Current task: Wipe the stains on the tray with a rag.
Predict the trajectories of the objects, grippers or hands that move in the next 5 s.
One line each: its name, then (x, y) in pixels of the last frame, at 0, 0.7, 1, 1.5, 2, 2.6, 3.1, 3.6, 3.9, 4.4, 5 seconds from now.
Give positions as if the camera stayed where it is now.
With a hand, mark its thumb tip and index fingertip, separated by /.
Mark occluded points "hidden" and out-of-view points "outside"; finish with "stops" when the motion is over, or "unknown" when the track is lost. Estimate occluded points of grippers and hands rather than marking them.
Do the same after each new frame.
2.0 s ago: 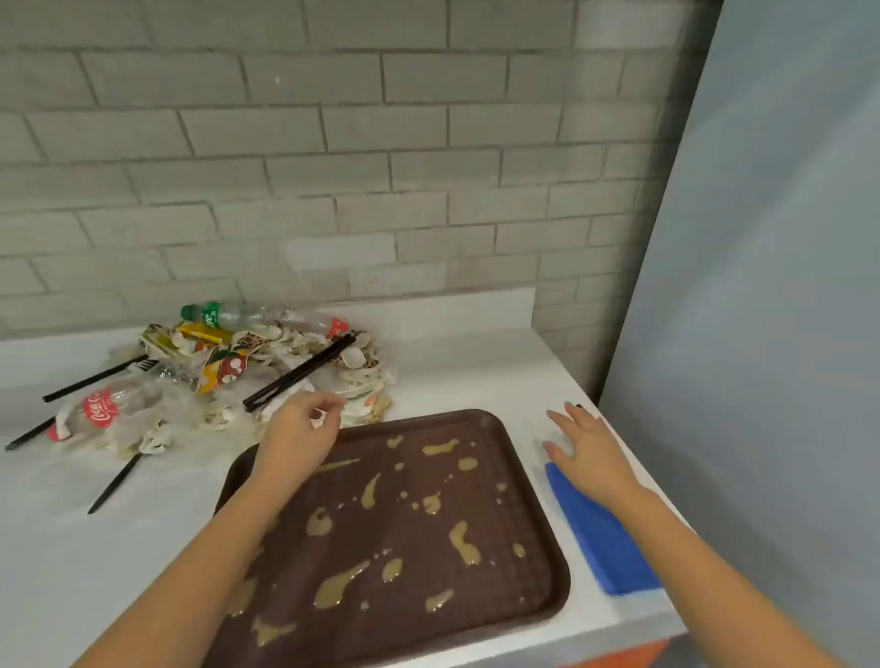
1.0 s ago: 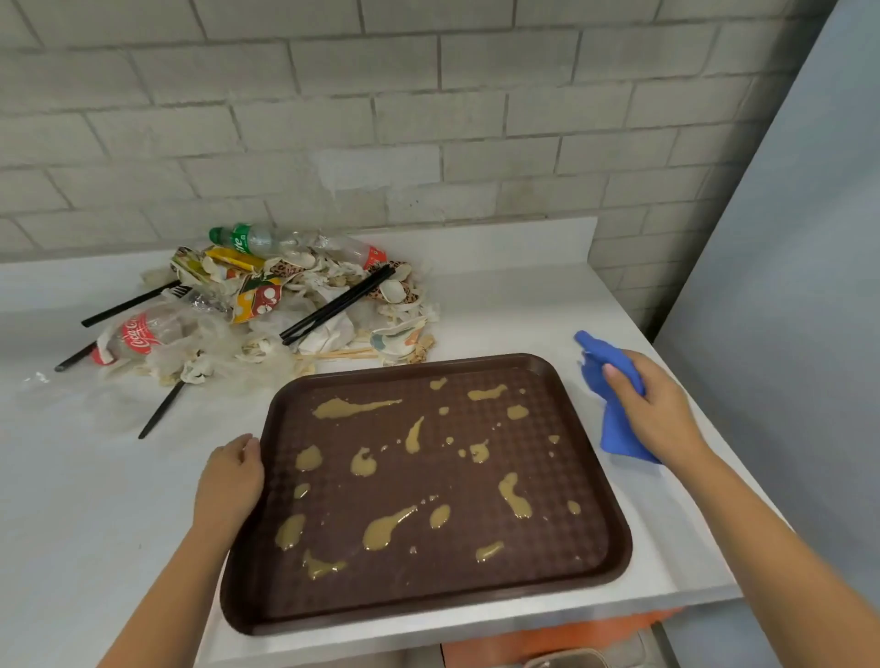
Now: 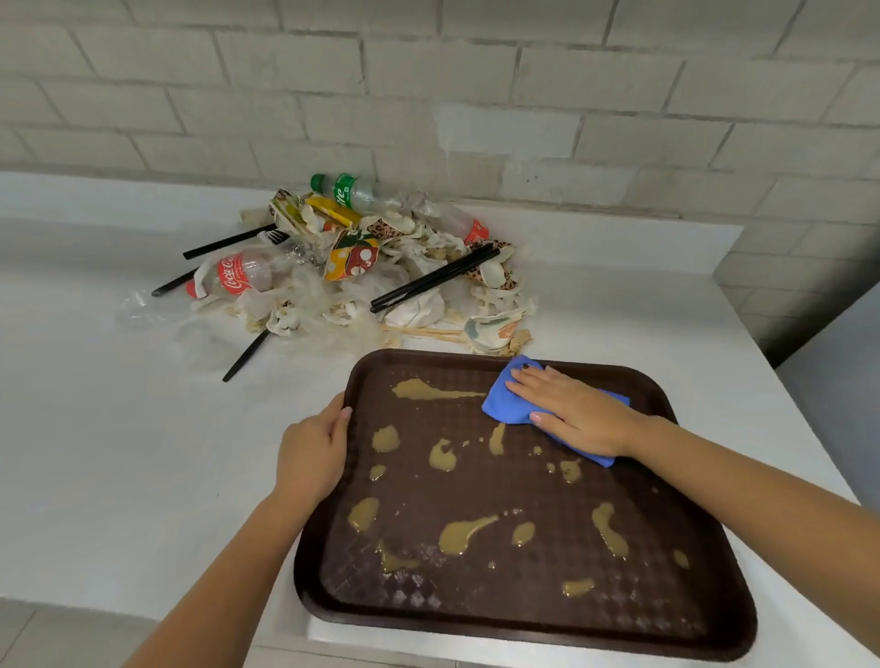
blue rag: (539, 406) (417, 393) (407, 393) (393, 419) (435, 444) (581, 425) (615, 446) (532, 430) (455, 425) (382, 409) (384, 473)
left hand: (344, 403)/(352, 384) (343, 403)/(351, 392) (340, 401)/(353, 392) (333, 405)/(344, 404) (335, 405)/(341, 396) (343, 404)/(340, 391) (344, 405)/(343, 393) (338, 402)/(348, 391) (335, 404)/(347, 393) (337, 405)/(348, 400) (337, 401)/(338, 396)
right hand: (530, 412)/(508, 377) (408, 395)/(387, 370) (394, 395)/(370, 373) (383, 427)/(355, 412) (425, 455)/(401, 444) (558, 420)/(538, 398) (608, 440)/(591, 398) (525, 418)/(516, 382) (444, 416)/(441, 379) (372, 405)/(372, 355) (360, 471)/(350, 434)

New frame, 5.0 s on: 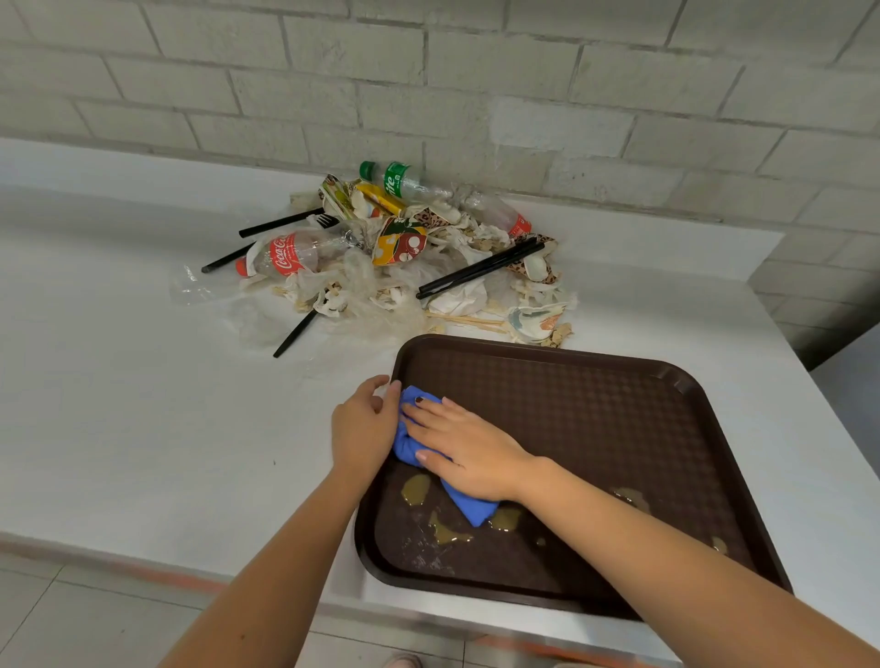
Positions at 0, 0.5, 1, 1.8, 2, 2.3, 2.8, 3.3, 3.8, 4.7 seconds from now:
blue rag: (437, 452) (426, 515) (461, 514) (689, 514) (696, 516) (689, 512) (510, 483) (455, 492) (694, 513) outside
left hand: (391, 381)/(388, 377) (394, 390)/(393, 372) (398, 392)/(392, 369) (400, 388)/(390, 369) (399, 388)/(390, 369) (398, 388)/(391, 370) (396, 386)/(393, 371) (397, 390)/(392, 373) (400, 389)/(392, 371) (400, 418)/(382, 408)
right hand: (416, 448)/(401, 414) (418, 517)/(388, 484) (460, 518)/(437, 497) (684, 489)/(674, 463) (687, 501)/(689, 458) (682, 502)/(684, 455) (496, 475)/(494, 422) (446, 515)/(438, 465) (689, 544)/(690, 486) (749, 502)/(760, 491)

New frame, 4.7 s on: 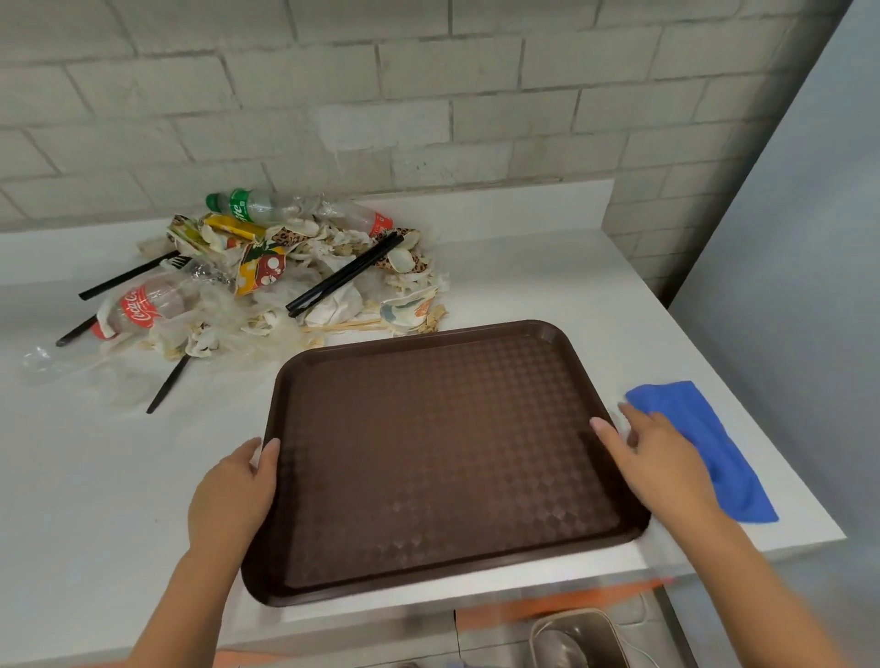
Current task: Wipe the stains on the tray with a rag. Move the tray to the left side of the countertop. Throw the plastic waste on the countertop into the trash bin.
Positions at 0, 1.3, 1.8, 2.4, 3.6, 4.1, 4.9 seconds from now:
brown plastic tray: (437, 452) outside outside outside (5, 360) outside outside
clear plastic wrapper: (50, 362) (50, 362) (50, 362) (50, 362) (82, 342) (32, 355) (157, 302)
left hand: (274, 437)/(263, 432) outside outside outside outside (82, 304)/(92, 275) (56, 343)/(55, 368)
right hand: (600, 421)/(616, 408) (47, 346)/(67, 330) (18, 346)/(14, 341) (85, 309)/(105, 294) (73, 330)/(97, 302) (20, 390)/(54, 349) (177, 295)/(143, 273)

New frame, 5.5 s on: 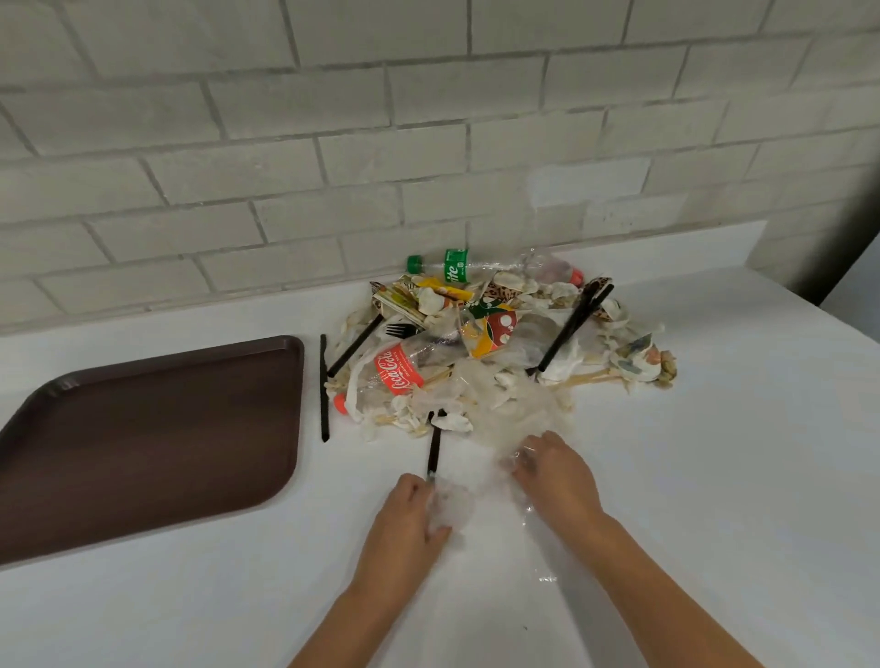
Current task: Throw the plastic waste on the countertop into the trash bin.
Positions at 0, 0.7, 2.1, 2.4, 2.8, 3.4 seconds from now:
clear plastic wrapper: (529, 516) (629, 500) (631, 475) (632, 471) (637, 478) (724, 490)
translucent plastic glove: (516, 413) (573, 421) (590, 414) (598, 411) (608, 428) (716, 460)
crumpled clear plastic film: (470, 386) (470, 386) (514, 391) (549, 417) (529, 472) (552, 485)
left hand: (442, 520)/(441, 494) (453, 385)/(400, 384) (551, 411)/(493, 382) (593, 410)/(555, 365) (561, 490)/(521, 477) (570, 495)/(542, 500)
right hand: (513, 455)/(522, 463) (605, 408)/(599, 388) (612, 418)/(605, 392) (614, 407)/(613, 380) (611, 410)/(634, 403) (729, 470)/(707, 438)

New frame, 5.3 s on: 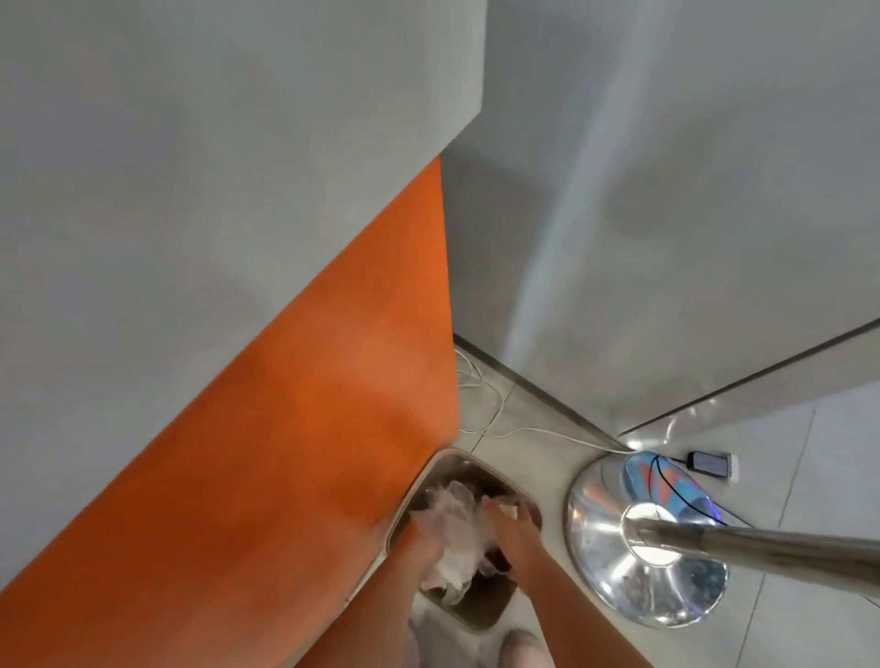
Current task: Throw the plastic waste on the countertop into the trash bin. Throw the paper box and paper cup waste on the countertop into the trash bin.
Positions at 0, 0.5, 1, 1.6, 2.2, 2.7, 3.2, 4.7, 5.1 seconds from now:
clear plastic wrapper: (478, 537) (461, 535) hidden hidden hidden hidden hidden hidden hidden
right hand: (481, 497)/(502, 503) (484, 491)/(487, 528) unknown

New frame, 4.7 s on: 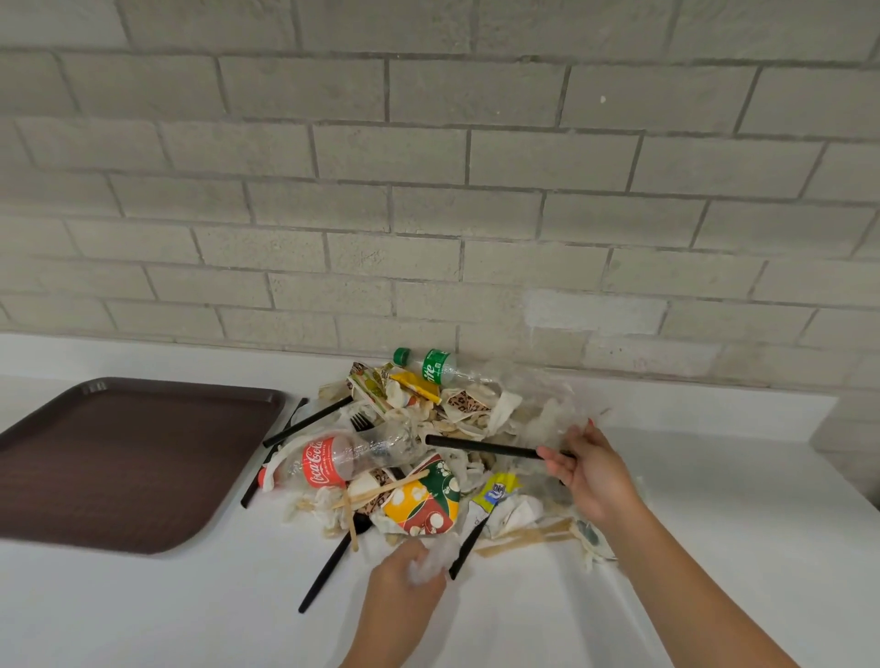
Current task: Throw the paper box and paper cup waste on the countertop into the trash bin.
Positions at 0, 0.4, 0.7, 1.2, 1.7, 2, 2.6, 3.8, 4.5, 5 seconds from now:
crumpled whitish plastic bag: hidden (401, 548) (395, 505) (439, 461) (474, 426) (491, 408) (387, 426) (421, 499) (427, 519) (408, 545)
clear plastic bag with yellow label: (536, 441) (552, 465) (574, 487) (637, 483) (641, 481) (644, 480) (574, 556) (623, 461) (563, 595) (543, 582)
black plastic straw: (488, 448) (501, 479) (579, 598) stops
right hand: (569, 432)/(565, 427) (583, 480)/(587, 475) (623, 483)/(602, 480) (653, 459)/(651, 463) unknown

